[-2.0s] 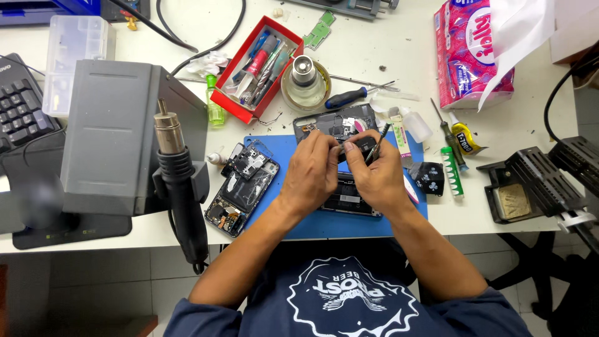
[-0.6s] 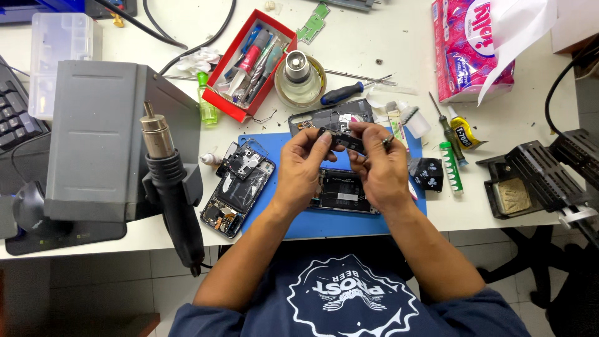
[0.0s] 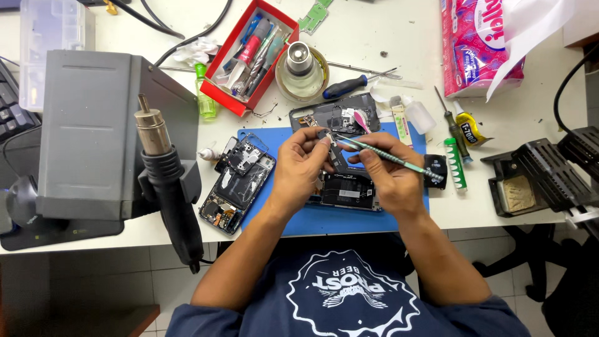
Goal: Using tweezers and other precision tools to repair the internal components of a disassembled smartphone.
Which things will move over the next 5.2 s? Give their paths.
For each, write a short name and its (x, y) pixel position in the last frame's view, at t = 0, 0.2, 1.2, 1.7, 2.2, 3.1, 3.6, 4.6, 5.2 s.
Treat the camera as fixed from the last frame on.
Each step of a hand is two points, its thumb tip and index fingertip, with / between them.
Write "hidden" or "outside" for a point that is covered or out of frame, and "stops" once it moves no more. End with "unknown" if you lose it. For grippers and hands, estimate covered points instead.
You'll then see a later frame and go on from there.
green-handled precision knife: (386, 155) (380, 162) (368, 169) (365, 172) (367, 173) (366, 174) (371, 173) (392, 158) (380, 171)
left hand: (326, 141)/(327, 134) (323, 139)/(325, 130) (323, 140)/(321, 127) (324, 140)/(322, 126) (324, 142)/(321, 128) (323, 140)/(322, 124) stops
right hand: (360, 148)/(355, 140) (358, 152)/(357, 138) (346, 154)/(342, 144) (344, 155)/(342, 145) (346, 156)/(342, 148) (344, 157)/(342, 147) (348, 154)/(347, 145) (363, 144)/(361, 141) (350, 148)/(353, 145)

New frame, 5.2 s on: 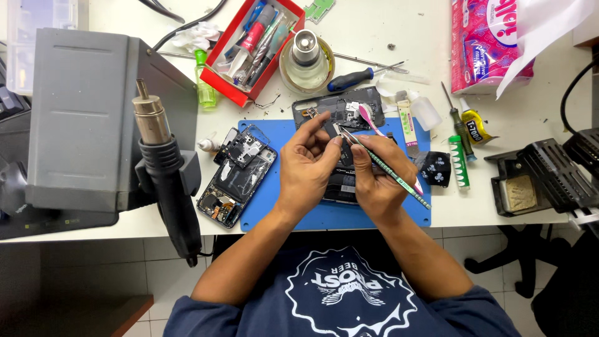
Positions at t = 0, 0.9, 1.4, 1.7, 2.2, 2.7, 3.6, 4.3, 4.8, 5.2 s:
small black phone speaker module: (338, 142) (342, 146) (336, 146) (335, 146) (335, 146) (324, 150) (326, 144) (327, 145) (328, 149) (319, 151)
green-handled precision knife: (386, 168) (397, 146) (391, 146) (394, 153) (393, 138) (373, 142) hidden hidden hidden hidden
left hand: (336, 140)/(327, 115) (342, 144)/(332, 114) (333, 144)/(325, 117) (333, 143)/(327, 116) (340, 142)/(335, 120) (334, 140)/(333, 121) (325, 141)/(326, 117) (326, 144)/(327, 119) (327, 143)/(335, 129) (338, 144)/(340, 145)
right hand: (356, 143)/(360, 140) (375, 141)/(375, 130) (365, 142)/(363, 136) (362, 143)/(362, 140) (369, 133)/(365, 142) (360, 162)/(383, 132) (356, 146)/(351, 138) (352, 150)/(349, 136) (352, 147)/(350, 139) (352, 152)/(352, 143)

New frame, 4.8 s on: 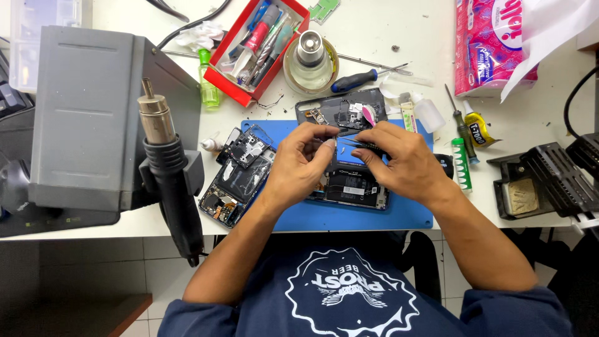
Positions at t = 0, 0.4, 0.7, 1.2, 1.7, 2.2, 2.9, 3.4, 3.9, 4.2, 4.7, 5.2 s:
small black phone speaker module: (331, 150) (323, 152) (314, 150) (327, 145) (326, 143) (324, 143) (326, 142) (327, 143) (330, 145) (330, 145) (329, 144) (337, 140)
black tweezers: (367, 146) (374, 150) (386, 151) (375, 150) (364, 159) (358, 158) (351, 158) (356, 158) (362, 161) (361, 161) (361, 162) (367, 140)
left hand: (330, 143)/(339, 130) (342, 145)/(344, 145) (322, 128)/(325, 133) (327, 143)/(325, 114) (328, 145)/(327, 121) (326, 145)/(324, 120) (329, 144)/(324, 117) (328, 144)/(323, 117) (333, 147)/(327, 119) (334, 145)/(329, 118) (332, 146)/(328, 119) (334, 146)/(332, 124)
right hand: (356, 148)/(354, 140) (356, 153)/(356, 144) (369, 150)/(372, 142) (360, 147)/(358, 142) (350, 153)/(348, 154) (346, 155)/(345, 156) (342, 154)/(339, 159) (348, 152)/(341, 151) (349, 153)/(348, 145) (354, 149)/(350, 139) (352, 152)/(349, 139) (345, 144)/(346, 135)

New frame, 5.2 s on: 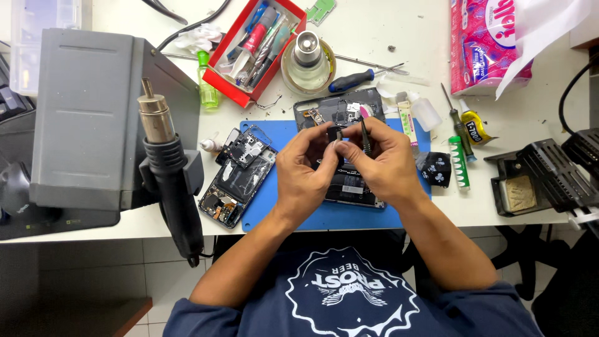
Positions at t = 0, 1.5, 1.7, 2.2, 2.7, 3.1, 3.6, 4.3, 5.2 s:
small black phone speaker module: (335, 139) (345, 139) (344, 143) (346, 137) (350, 136) (352, 135) (350, 145) (346, 141) (353, 140)
black tweezers: (365, 139) (366, 144) (374, 137) (382, 134) (382, 132) (379, 138) (394, 127) (379, 132) (375, 154)
left hand: (332, 145)/(330, 123) (341, 139)/(345, 129) (338, 136)/(342, 125) (344, 134)/(347, 123) (346, 133)/(351, 129) (348, 135)/(353, 130) (341, 126)/(343, 122) (336, 124)/(344, 124) (335, 124)/(341, 127)
right hand: (343, 142)/(344, 133) (356, 136)/(354, 141) (363, 132)/(358, 140) (354, 132)/(350, 133) (357, 129)/(354, 131) (362, 130)/(359, 133) (377, 124)/(371, 143) (354, 140)/(351, 134) (350, 150)/(353, 134)

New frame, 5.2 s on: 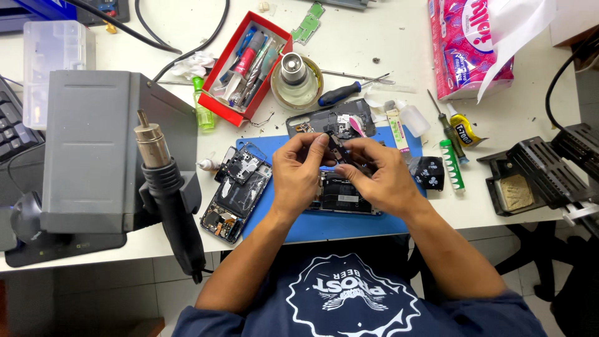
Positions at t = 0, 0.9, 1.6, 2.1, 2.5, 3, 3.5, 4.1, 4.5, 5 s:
small black phone speaker module: (343, 152) (369, 153) (370, 173) (365, 183) (363, 182) (364, 180) (361, 182) (364, 182) stops
black tweezers: (365, 164) (399, 166) (392, 180) (381, 189) (383, 191) (380, 194) (376, 195) (379, 195) (395, 195) (395, 176)
left hand: (324, 138)/(330, 140) (354, 221)/(363, 178) (346, 215)/(346, 177) (346, 218)/(344, 177) (349, 216)/(345, 177) (345, 187)/(354, 168) (341, 186)/(354, 169) (361, 200)/(356, 169) (362, 202)/(359, 171) (369, 182)/(369, 166)
right hand: (340, 162)/(342, 146) (376, 157)/(375, 160) (376, 178)/(375, 176) (367, 184)/(367, 182) (367, 185)/(365, 171) (364, 189)/(358, 171) (365, 193)/(357, 175) (371, 194)/(361, 178) (376, 194)/(367, 168) (380, 175)/(377, 164)

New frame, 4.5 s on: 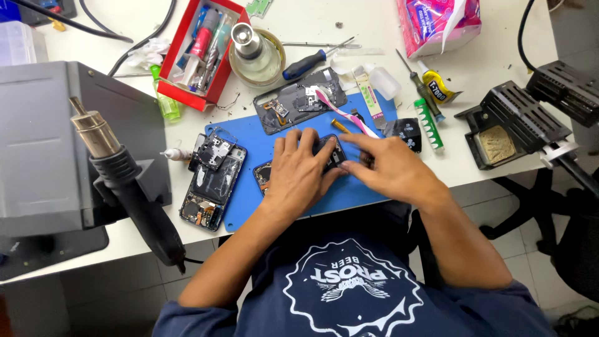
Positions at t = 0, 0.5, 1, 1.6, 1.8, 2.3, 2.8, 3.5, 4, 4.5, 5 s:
black tweezers: (366, 159) (360, 139) (351, 139) (363, 141) stops
pink and white toothbrush: (357, 121) (357, 121) (357, 121) (357, 121) (361, 117) (365, 100) (354, 114) (354, 114) hidden hidden hidden
gold precision screwdriver: (346, 131) (346, 131) (346, 131) (346, 131) (346, 131) (353, 120) (350, 118) (358, 89) (342, 76) (325, 77) (332, 78)
left hand: (341, 173)/(333, 141) (339, 150)/(338, 133) (318, 131)/(319, 128) (330, 140)/(327, 133) (320, 134)/(325, 129) (283, 121)/(290, 110) (271, 121)/(272, 104) (333, 127)/(342, 123) (326, 117)/(328, 119) (305, 112)/(314, 122) (310, 110)/(316, 121)
right hand: (350, 163)/(339, 137) (351, 142)/(346, 130) (345, 145)/(345, 129) (383, 117)/(384, 110) (368, 131)/(359, 127) (356, 128)/(356, 118) (354, 125)/(361, 127) (364, 84)/(360, 85) (345, 83)/(346, 73) (335, 83)/(337, 72) (340, 84)/(342, 76)

